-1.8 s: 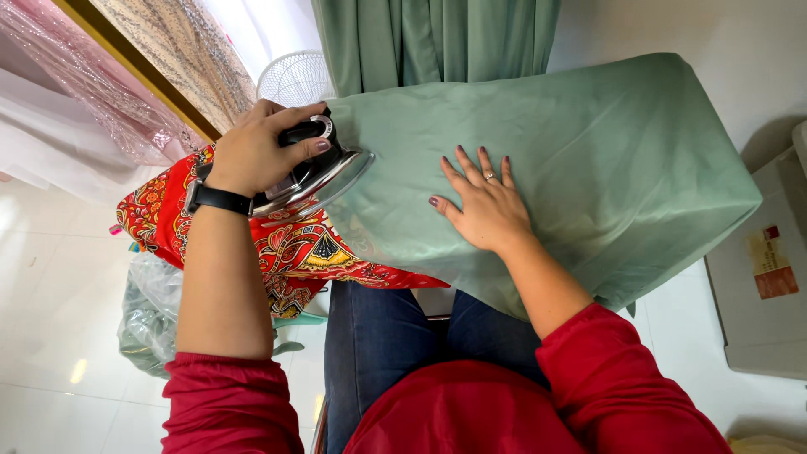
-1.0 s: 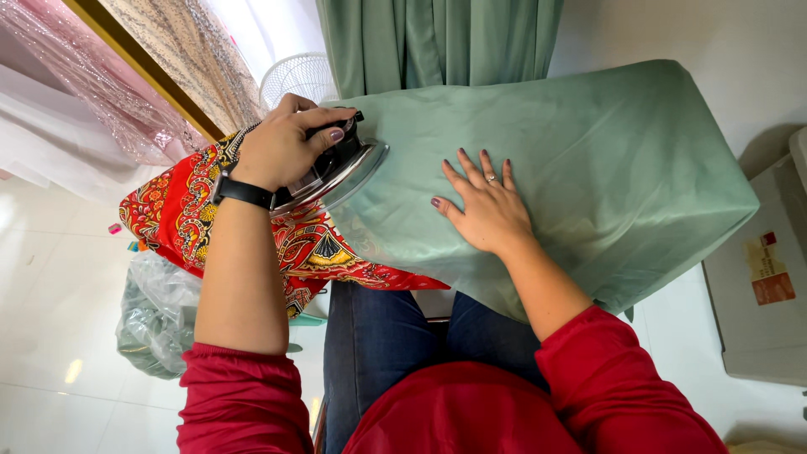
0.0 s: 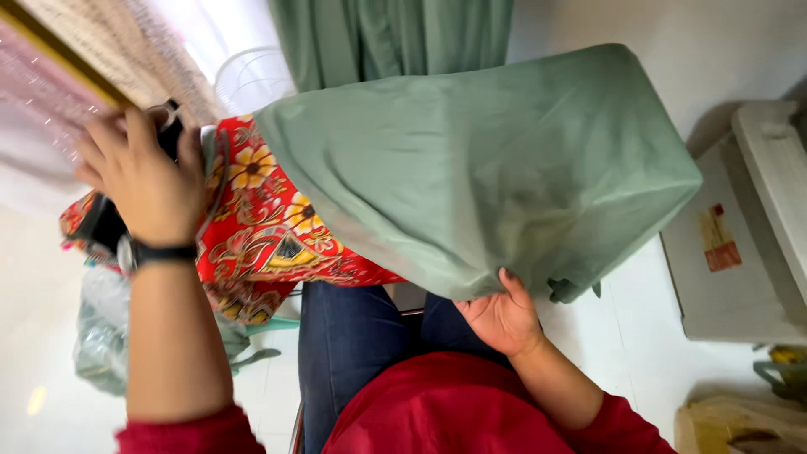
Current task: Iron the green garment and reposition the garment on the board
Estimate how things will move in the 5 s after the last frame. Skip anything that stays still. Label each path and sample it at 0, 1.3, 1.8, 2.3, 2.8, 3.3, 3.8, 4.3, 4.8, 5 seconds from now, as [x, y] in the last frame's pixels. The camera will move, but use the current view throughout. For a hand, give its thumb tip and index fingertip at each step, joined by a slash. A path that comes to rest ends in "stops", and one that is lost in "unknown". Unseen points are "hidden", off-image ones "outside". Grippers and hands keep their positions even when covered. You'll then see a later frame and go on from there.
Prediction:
black and chrome clothes iron: [145, 177] hidden [102, 223] [102, 223] [102, 223] [102, 223] [63, 251] [189, 287] [357, 153] [314, 149]
green satin garment: [485, 170] outside [459, 187] [504, 33] [414, 172] [466, 184] [491, 169] stops
left hand: [205, 140]/[173, 125] outside [172, 117]/[195, 118] outside [118, 71]/[102, 69] [131, 82]/[107, 142] [85, 208]/[39, 230] [274, 195]/[217, 181] [346, 123]/[307, 125] [277, 109]/[237, 114]
right hand: [500, 266]/[482, 240] outside [703, 270]/[651, 241] outside [596, 249]/[564, 233] [602, 310]/[628, 275] [707, 294]/[710, 312] [528, 131]/[542, 98] [529, 129]/[551, 97] [559, 121]/[573, 98]

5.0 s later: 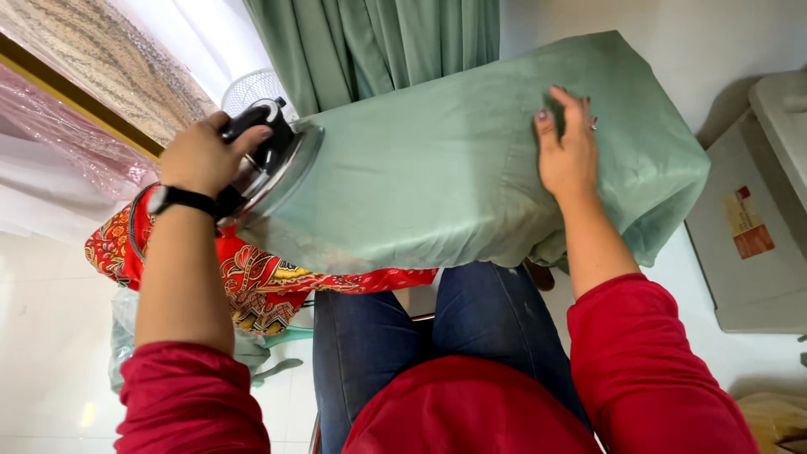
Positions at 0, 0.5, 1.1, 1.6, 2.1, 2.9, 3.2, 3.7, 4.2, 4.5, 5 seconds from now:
black and chrome clothes iron: [262, 164] [338, 139] [454, 94] [366, 224] [162, 219] [266, 158] [293, 171] [372, 179] [284, 144] [205, 172] [257, 229]
left hand: [268, 128]/[234, 136] [333, 76]/[321, 110] [477, 29]/[465, 61] [402, 169]/[392, 192] [191, 154]/[198, 174] [279, 89]/[282, 122] [315, 116]/[313, 134] [417, 118]/[413, 139] [323, 72]/[321, 100] [232, 105]/[236, 130] [305, 166]/[303, 180]
right hand: [541, 114]/[554, 89] [575, 104]/[573, 88] [579, 102]/[575, 83] [545, 112]/[562, 90] [513, 136]/[539, 99] [515, 131]/[535, 98] [515, 134]/[535, 99] [517, 133]/[535, 99] [519, 135]/[537, 101] [519, 135]/[535, 106] [517, 133]/[532, 109]

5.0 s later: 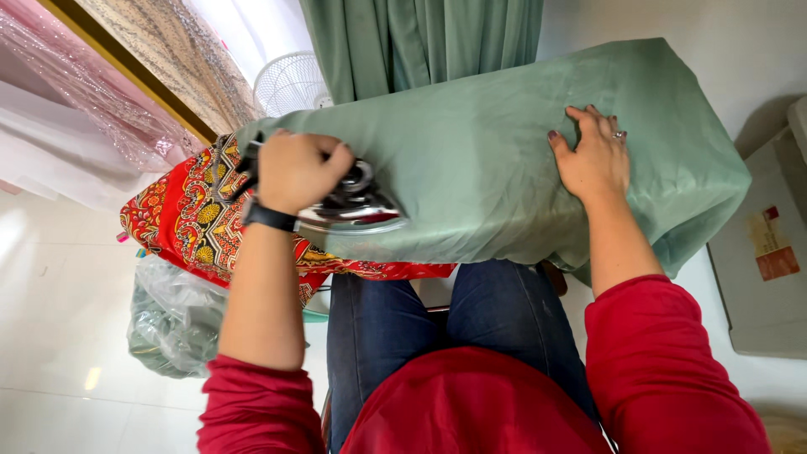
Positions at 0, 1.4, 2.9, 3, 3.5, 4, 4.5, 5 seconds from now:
black and chrome clothes iron: [334, 198] [429, 127] [318, 194] [297, 177] [321, 145] [394, 196] [241, 185] [204, 172]
green satin garment: [507, 161] [507, 161] [507, 161] [507, 161] [507, 161] [507, 161] [507, 161] [487, 160]
left hand: [344, 150]/[339, 164] [462, 80]/[446, 104] [325, 148]/[320, 166] [297, 127]/[295, 150] [328, 97]/[315, 125] [440, 148]/[428, 165] [237, 126]/[239, 154] [157, 113]/[162, 142]
right hand: [552, 134]/[569, 111] [568, 130]/[574, 109] [553, 138]/[568, 119] [552, 138]/[568, 118] [553, 137]/[567, 115] [555, 144]/[570, 121] [433, 313]/[423, 281] [548, 251]/[527, 218]

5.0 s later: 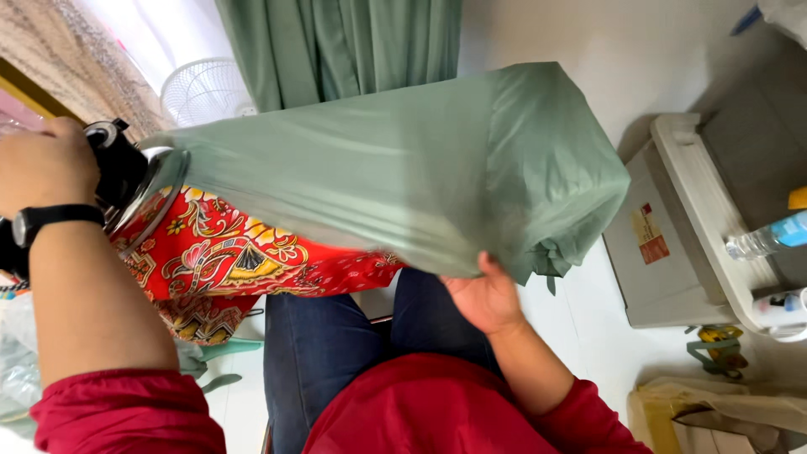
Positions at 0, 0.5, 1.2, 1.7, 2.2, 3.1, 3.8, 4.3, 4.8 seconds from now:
black and chrome clothes iron: [107, 189] [111, 201] [78, 204] [78, 204] [78, 204] [78, 204] [78, 204] [78, 204] [128, 177]
green satin garment: [422, 170] [481, 152] [467, 150] [394, 146] [506, 36] [423, 172] [397, 179] [421, 156] [421, 156]
left hand: [42, 121]/[49, 155] [47, 123]/[57, 154] [325, 172]/[324, 147] [167, 77]/[194, 40] outside [248, 175]/[232, 144] [355, 239]/[370, 207] [234, 247]/[262, 229] unknown
right hand: [482, 252]/[461, 223] [724, 232]/[664, 176] [553, 258]/[520, 237] [552, 232]/[509, 218] [758, 88]/[756, 81] [525, 279]/[526, 272] [591, 298]/[561, 264] [535, 369]/[527, 352] [520, 324]/[486, 317]

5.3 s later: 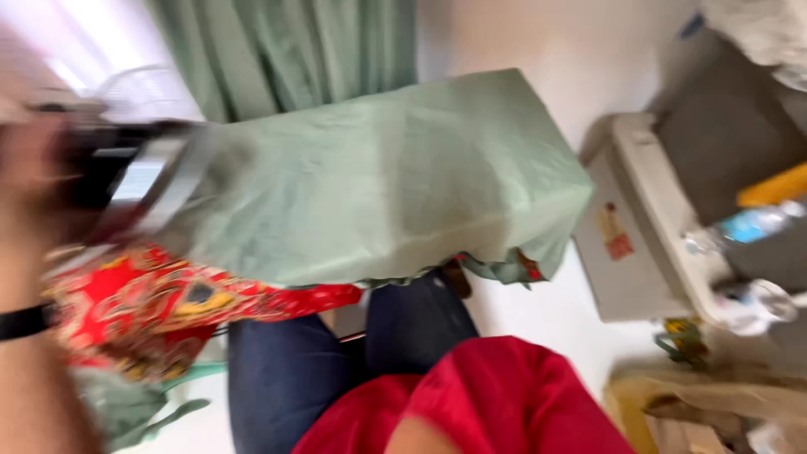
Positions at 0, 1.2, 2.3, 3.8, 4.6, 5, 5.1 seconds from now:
black and chrome clothes iron: [120, 183] [232, 215] [315, 148] [191, 163] [353, 133] [251, 212] [221, 212]
left hand: [120, 124]/[81, 141] [249, 169]/[218, 187] [350, 97]/[323, 123] [171, 95]/[171, 131] [378, 77]/[362, 107] [248, 157]/[240, 184] [210, 155]/[204, 182]
right hand: [433, 397]/[425, 379] [413, 160]/[428, 123] [432, 151]/[441, 149] [428, 159]/[449, 124] [455, 134]/[467, 111] [438, 156]/[459, 121] [439, 158]/[459, 122]

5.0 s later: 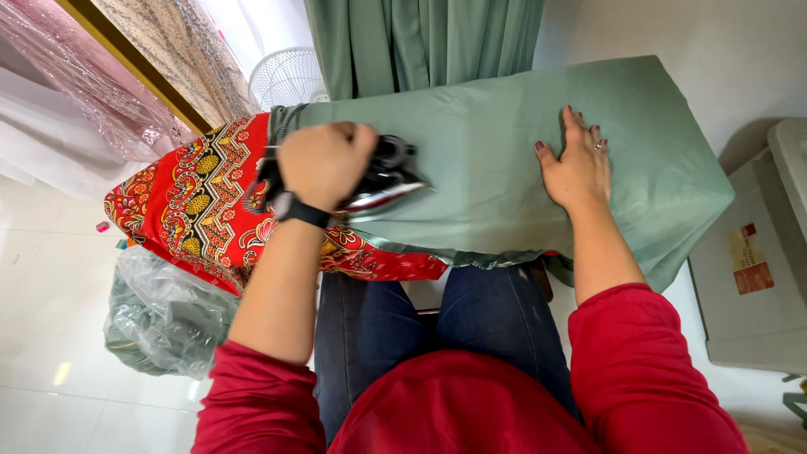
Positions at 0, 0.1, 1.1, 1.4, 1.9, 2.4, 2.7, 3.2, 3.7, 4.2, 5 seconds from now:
black and chrome clothes iron: [356, 179] [331, 176] [435, 142] [442, 91] [362, 87] [325, 161] [371, 195] [393, 189] [388, 192] [304, 151] [181, 152]
left hand: [361, 128]/[350, 153] [331, 124]/[321, 148] [468, 96]/[446, 118] [475, 35]/[450, 65] [363, 17]/[355, 48] [334, 114]/[329, 126] [385, 144]/[375, 163] [412, 138]/[400, 167] [409, 139]/[397, 171] [304, 98]/[299, 122] [150, 99]/[139, 91]
right hand: [539, 146]/[568, 110] [540, 148]/[568, 111] [555, 132]/[572, 105] [559, 131]/[573, 109] [563, 127]/[574, 108] [567, 129]/[574, 112] [560, 131]/[569, 115] [542, 144]/[543, 126] [476, 169]/[438, 142] [470, 189]/[482, 154] [500, 273]/[478, 266]

